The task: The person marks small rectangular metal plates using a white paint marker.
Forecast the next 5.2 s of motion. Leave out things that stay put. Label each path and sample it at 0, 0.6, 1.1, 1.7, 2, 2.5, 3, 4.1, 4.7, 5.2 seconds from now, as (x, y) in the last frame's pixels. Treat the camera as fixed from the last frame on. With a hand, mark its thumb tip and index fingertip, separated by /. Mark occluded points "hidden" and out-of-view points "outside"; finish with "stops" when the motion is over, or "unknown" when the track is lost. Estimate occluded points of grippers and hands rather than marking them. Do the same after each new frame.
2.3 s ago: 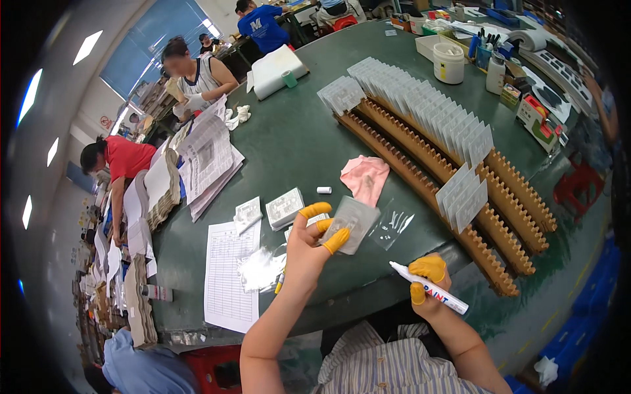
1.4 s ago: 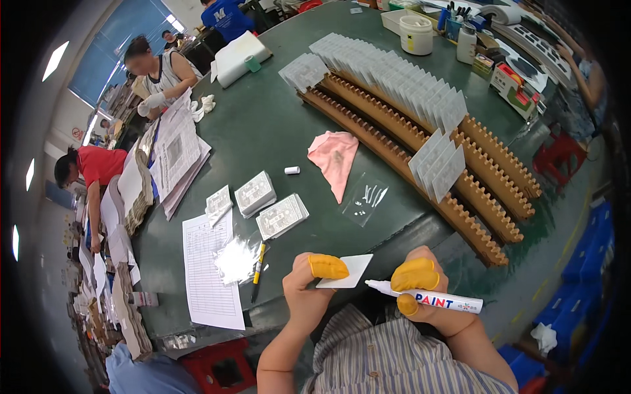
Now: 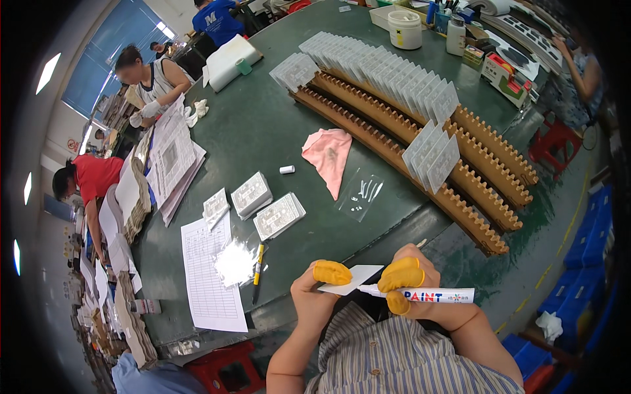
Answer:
white paint marker: (418, 294) (413, 264) (408, 259) (397, 255) (396, 254) (397, 253) (399, 249) (387, 258) (388, 262) (389, 282)
small rectangular metal plate: (351, 279) (325, 272) (318, 257) (293, 90) (295, 72) stops
small rectangular metal plate: (279, 216) (279, 216) (279, 216) (279, 216) (279, 216) (279, 216) (279, 216) (334, 273) (337, 263) (337, 279)
clear plastic sleeve: hidden hidden hidden hidden hidden hidden hidden (328, 275) (278, 279) (242, 258)
left hand: (349, 284)/(344, 274) (327, 274)/(314, 265) (313, 261)/(305, 251) (281, 96)/(276, 93) (285, 73)/(277, 72) (294, 80)/(285, 76) (281, 155)/(274, 147) (308, 293)/(291, 271) (275, 278)/(265, 256) (256, 280)/(228, 263)
right hand: (379, 299)/(385, 286) (377, 257)/(386, 253) (381, 256)/(384, 240) (370, 249)/(374, 238) (370, 248)/(374, 236) (369, 247)/(373, 234) (374, 243)/(376, 233) (352, 273)/(364, 251) (357, 261)/(368, 251) (369, 273)/(372, 276)

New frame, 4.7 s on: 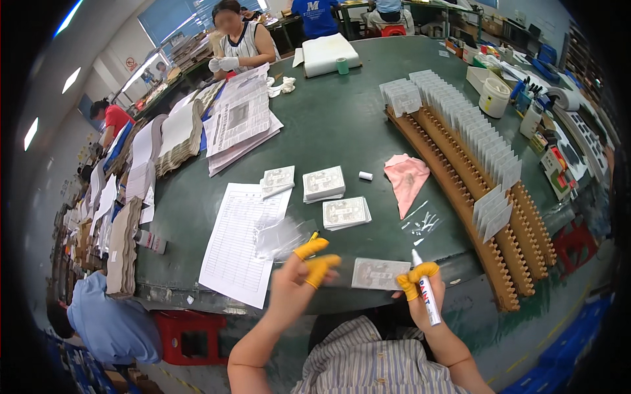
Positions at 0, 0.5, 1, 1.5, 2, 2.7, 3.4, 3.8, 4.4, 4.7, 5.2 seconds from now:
white paint marker: (426, 289) (424, 305) (457, 286) (445, 305) (439, 310) (444, 306) (452, 297) (427, 299) (442, 311) (460, 304) (449, 310)
small rectangular metal plate: (381, 275) (381, 288) (385, 304) (397, 314) (394, 312) (391, 309) (371, 305) (364, 301) (382, 304) (387, 305) (391, 306)
clear plastic sleeve: (327, 270) (297, 238) (290, 238) hidden hidden hidden hidden hidden hidden hidden hidden
left hand: (323, 268)/(322, 245) (298, 263)/(279, 237) (371, 310)/(370, 300) (380, 319)/(389, 309) unknown
right hand: (399, 279)/(412, 273) (411, 292)/(410, 295) (446, 284)/(436, 267) (405, 310)/(412, 304) (396, 315)/(405, 307) (405, 308)/(414, 304) (414, 299)/(419, 298) (396, 305)/(413, 289) (416, 306)/(420, 286) (418, 309)/(424, 298) (407, 315)/(414, 305)

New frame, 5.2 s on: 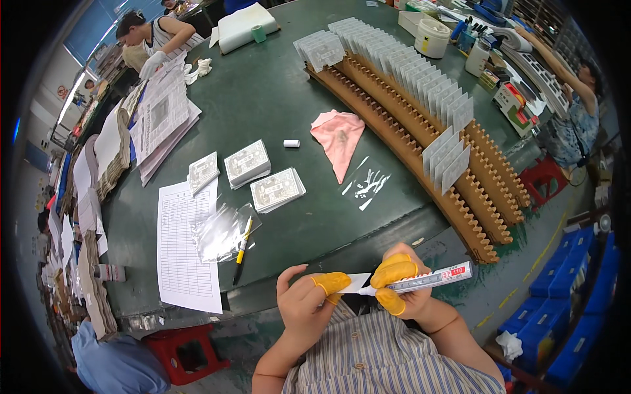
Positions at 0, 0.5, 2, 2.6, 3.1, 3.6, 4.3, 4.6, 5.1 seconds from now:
white paint marker: (417, 282) (417, 277) (416, 284) (409, 291) (399, 297) (431, 274) (423, 273) (402, 244) (390, 251)
small rectangular metal plate: (352, 284) (349, 287) (342, 287) (345, 288) (342, 288) (337, 289) (289, 275) (297, 256) (316, 51)
left hand: (337, 288)/(336, 285) (337, 290)/(337, 282) (341, 294)/(332, 280) (341, 295)/(336, 282) (340, 296)/(336, 281) (332, 292)/(311, 271) (273, 271)/(282, 266) (310, 262)/(301, 250) (315, 48)/(308, 40)
right hand: (369, 294)/(374, 282) (370, 286)/(375, 275) (370, 300)/(377, 281) (359, 309)/(364, 291) (353, 313)/(359, 294) (386, 283)/(394, 274) (382, 278)/(391, 263) (371, 242)/(378, 233) (360, 246)/(368, 238)

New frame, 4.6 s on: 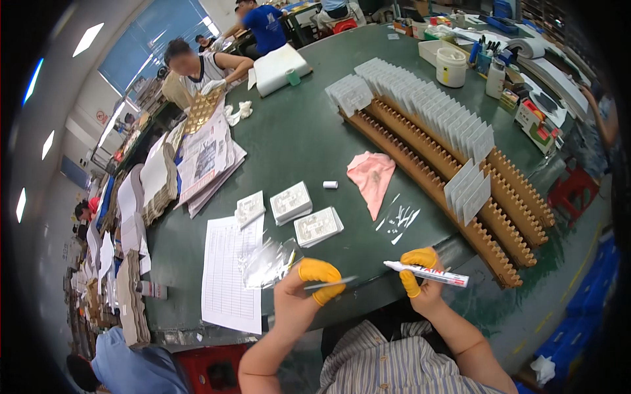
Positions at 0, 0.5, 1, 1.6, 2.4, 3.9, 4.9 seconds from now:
white paint marker: (427, 273) (416, 279) (411, 285) (412, 284) (416, 285) (413, 287) (427, 296)
small rectangular metal plate: (330, 283) (342, 101) (361, 98) stops
small rectangular metal plate: (317, 226) (317, 226) (317, 226) (317, 226) (316, 226) (363, 280) (370, 304)
clear plastic sleeve: hidden hidden hidden hidden (315, 226) (265, 261) (268, 259)
left hand: (342, 289)/(334, 278) (342, 97)/(335, 88) (361, 95)/(356, 86) (349, 91)/(347, 84) (313, 251)/(313, 244) (304, 282)/(299, 272) (362, 310)/(358, 298)
right hand: (398, 272)/(405, 263) (389, 276)/(396, 268) (382, 279)/(392, 269) (384, 278)/(393, 269) (388, 276)/(395, 264) (382, 282)/(396, 270) (406, 286)/(399, 282)

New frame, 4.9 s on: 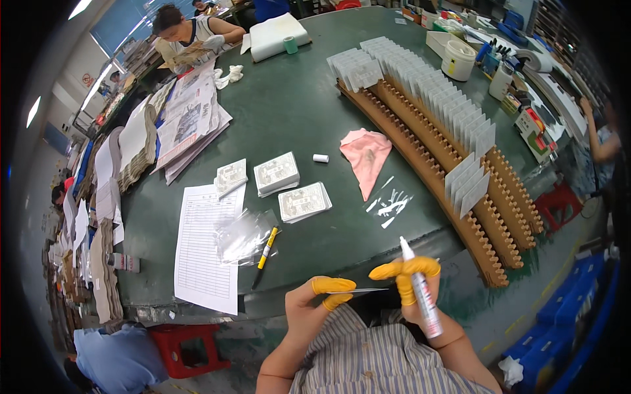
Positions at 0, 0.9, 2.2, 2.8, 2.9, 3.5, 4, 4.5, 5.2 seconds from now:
white paint marker: (421, 288) (430, 294) (415, 291) (417, 294) (425, 293) (443, 297) (441, 296) (447, 292) (440, 302)
small rectangular metal plate: (357, 291) (374, 302) (339, 289) (369, 297) (366, 296) (369, 312) (366, 309) (358, 300) (365, 309)
left hand: (348, 297)/(345, 283) (369, 306)/(373, 294) (330, 293)/(323, 284) (365, 306)/(362, 292) (364, 304)/(363, 292) (371, 316)/(375, 304) (372, 314)/(373, 302) (357, 306)/(347, 294) (372, 313)/(368, 303)
right hand: (400, 275)/(392, 271) (386, 301)/(390, 294) (382, 296)/(393, 275) (384, 292)/(386, 275) (392, 295)/(392, 281) (403, 302)/(412, 294) (399, 301)/(411, 294) (406, 287)/(417, 286) (397, 305)/(409, 299)

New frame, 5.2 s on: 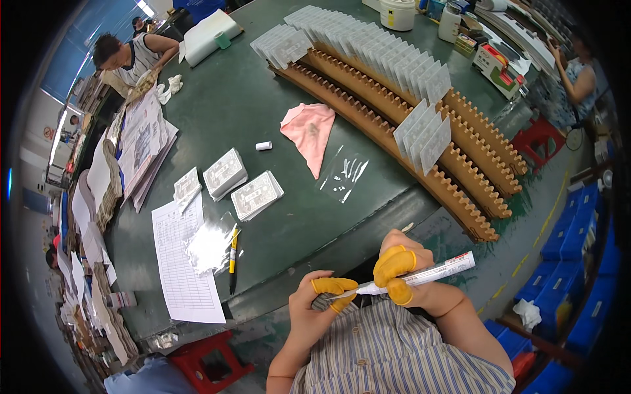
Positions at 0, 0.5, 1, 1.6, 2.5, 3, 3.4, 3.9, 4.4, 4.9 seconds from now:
white paint marker: (417, 276) (420, 261) (425, 250) (403, 235) (397, 228) (402, 222) (409, 221) (378, 253) (377, 253) (387, 240)
small rectangular metal plate: (343, 294) (307, 284) (266, 261) (264, 90) (296, 53) stops
small rectangular metal plate: (256, 195) (256, 195) (256, 195) (256, 195) (256, 195) (256, 195) (254, 198) (315, 258) (317, 264) (329, 240)
clear plastic sleeve: hidden hidden hidden hidden hidden hidden (254, 197) (316, 257) (314, 266) (215, 241)
left hand: (352, 295)/(344, 286) (303, 285)/(297, 270) (272, 261)/(274, 259) (253, 84)/(246, 72) (292, 45)/(287, 41) (270, 179)/(263, 169) (259, 224)/(257, 216) (315, 294)/(324, 284) (292, 283)/(282, 251) (204, 257)/(200, 245)
right hand: (370, 287)/(380, 278) (390, 260)/(390, 252) (411, 248)/(399, 239) (379, 223)/(377, 217) (371, 216)/(372, 212) (378, 210)/(377, 207) (390, 211)/(382, 199) (342, 258)/(355, 232) (341, 258)/(355, 236) (354, 233)/(370, 219)

